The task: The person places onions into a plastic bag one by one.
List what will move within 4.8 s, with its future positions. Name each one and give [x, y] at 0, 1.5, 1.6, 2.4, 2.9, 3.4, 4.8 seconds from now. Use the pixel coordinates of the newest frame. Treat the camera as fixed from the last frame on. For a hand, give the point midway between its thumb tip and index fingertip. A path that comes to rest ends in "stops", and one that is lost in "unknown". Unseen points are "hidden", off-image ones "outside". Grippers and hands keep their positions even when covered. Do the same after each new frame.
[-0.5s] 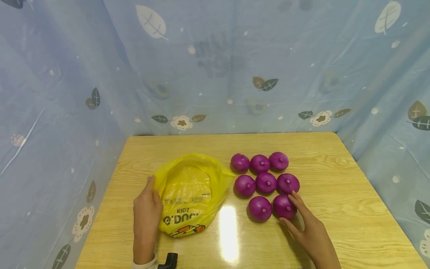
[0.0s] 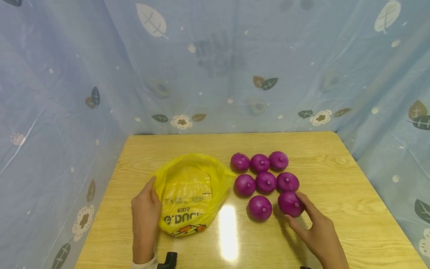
purple onion: [290, 204] [188, 176] [187, 176] [178, 179] [175, 179] [174, 179] [172, 181]
right hand: [292, 206] [187, 175] [186, 176] [178, 179] [173, 180] [173, 181] [283, 154]

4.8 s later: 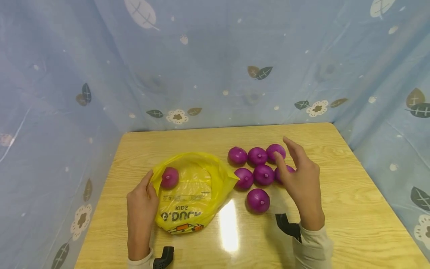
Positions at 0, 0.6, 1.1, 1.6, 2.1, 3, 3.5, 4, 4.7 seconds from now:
purple onion: [284, 175] [284, 175] [284, 175] [284, 175] [285, 174] [271, 154] [244, 149] [213, 159] [189, 172]
right hand: [280, 148] [292, 174] [290, 177] [288, 175] [288, 174] [274, 155] [245, 151] [213, 160] [189, 173]

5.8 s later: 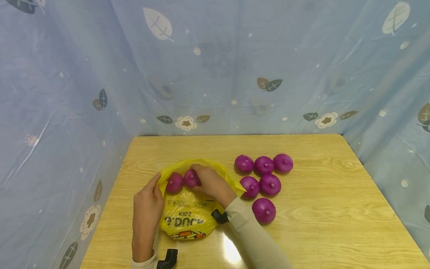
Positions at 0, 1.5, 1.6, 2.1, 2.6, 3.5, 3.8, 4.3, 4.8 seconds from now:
right hand: [192, 179] [190, 177] [188, 178] [201, 167] [230, 163] [263, 195] [270, 204] [267, 211] [264, 213]

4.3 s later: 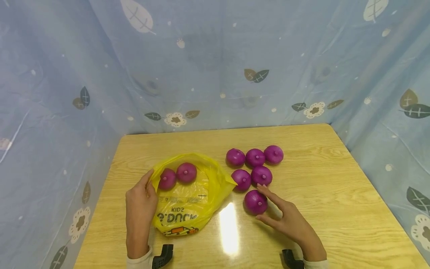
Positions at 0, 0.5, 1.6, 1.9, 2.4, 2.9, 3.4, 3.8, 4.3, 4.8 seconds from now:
purple onion: [255, 203] [254, 204] [234, 185] [224, 171] [213, 162] [202, 170] [203, 173] [204, 170] stops
right hand: [259, 204] [256, 205] [239, 187] [228, 173] [214, 163] [200, 170] [201, 172] [203, 169] [203, 168] [200, 170]

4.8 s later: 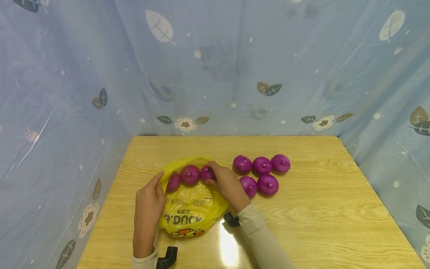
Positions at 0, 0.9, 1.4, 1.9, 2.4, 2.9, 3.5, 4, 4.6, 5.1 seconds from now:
purple onion: [280, 164] [280, 164] [280, 164] [280, 164] [280, 164] [280, 164] [280, 164] [280, 162] [280, 163] [280, 152]
right hand: [207, 174] [226, 161] [262, 155] [288, 158] [299, 165] [295, 164] [287, 163] [283, 163] [284, 164] [283, 154]

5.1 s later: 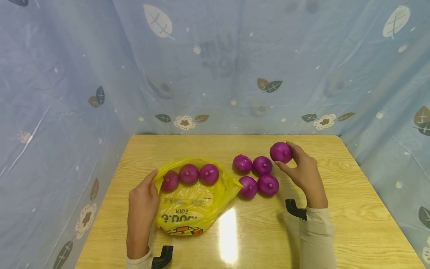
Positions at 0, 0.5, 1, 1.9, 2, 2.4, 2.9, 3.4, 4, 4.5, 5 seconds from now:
purple onion: [281, 153] [250, 149] [204, 169] [175, 201] [174, 201] [170, 203] stops
right hand: [283, 153] [251, 150] [203, 170] [173, 202] [172, 203] [169, 205] [168, 208] [166, 209] [176, 194] [209, 169] [242, 162]

